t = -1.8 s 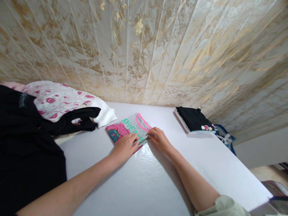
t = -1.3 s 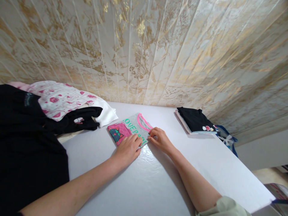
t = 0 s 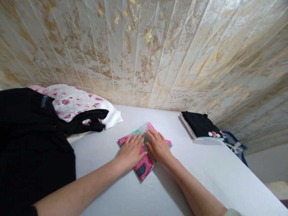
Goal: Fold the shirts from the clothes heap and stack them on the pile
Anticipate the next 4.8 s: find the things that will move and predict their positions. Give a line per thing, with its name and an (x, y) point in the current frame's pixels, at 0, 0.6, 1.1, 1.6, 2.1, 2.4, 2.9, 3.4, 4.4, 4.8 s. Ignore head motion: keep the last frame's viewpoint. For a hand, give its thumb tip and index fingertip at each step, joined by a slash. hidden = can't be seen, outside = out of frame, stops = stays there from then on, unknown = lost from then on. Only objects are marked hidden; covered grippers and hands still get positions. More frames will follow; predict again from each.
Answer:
grey and pink cat-print shirt: (144, 149) (144, 149) (143, 149) (146, 154) (147, 157) (150, 157) (150, 157) (150, 149) stops
left hand: (146, 152)/(145, 139) (141, 144)/(140, 136) (131, 135)/(132, 135) (134, 141)/(131, 141) (135, 143)/(133, 145) (139, 146)/(133, 149) (137, 142)/(136, 143) (137, 139)/(134, 137) (136, 127)/(135, 125) (136, 128)/(136, 124)
right hand: (149, 142)/(146, 132) (145, 144)/(144, 134) (146, 144)/(144, 135) (162, 138)/(163, 137) (164, 142)/(166, 142) (166, 131)/(166, 126) (168, 144)/(169, 142) (166, 134)/(166, 130) (162, 130)/(162, 127) (161, 131)/(161, 128)

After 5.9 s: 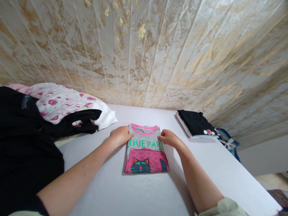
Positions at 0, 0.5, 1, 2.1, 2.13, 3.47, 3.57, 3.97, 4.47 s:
grey and pink cat-print shirt: (145, 149) (144, 147) (148, 144) (155, 140) (157, 139) (200, 117) (197, 118) stops
left hand: (133, 134)/(128, 137) (132, 130)/(129, 132) (136, 137)/(137, 125) (143, 130)/(143, 123) (143, 130)/(142, 124) (142, 131)/(142, 133) stops
right hand: (158, 137)/(161, 138) (156, 137)/(159, 133) (158, 133)/(161, 122) (155, 134)/(155, 134) (156, 133)/(156, 134) (200, 110)/(199, 114) (203, 112)/(200, 113) (212, 124)/(211, 124) (214, 123)/(215, 120)

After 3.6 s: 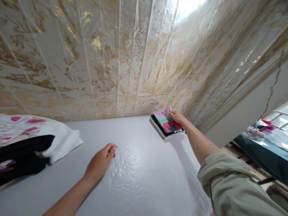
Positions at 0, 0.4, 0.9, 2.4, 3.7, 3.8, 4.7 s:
left hand: (115, 147)/(117, 150) (115, 148)/(117, 150) (115, 148)/(117, 151) (116, 149)/(117, 152) (115, 150)/(118, 153) (115, 150)/(118, 153) (108, 148)/(109, 150)
right hand: (171, 114)/(169, 115) (179, 123)/(179, 123) (180, 122)/(180, 119) (185, 126)/(187, 125) (158, 117)/(161, 113) (155, 120)/(158, 116) (115, 162)/(111, 154)

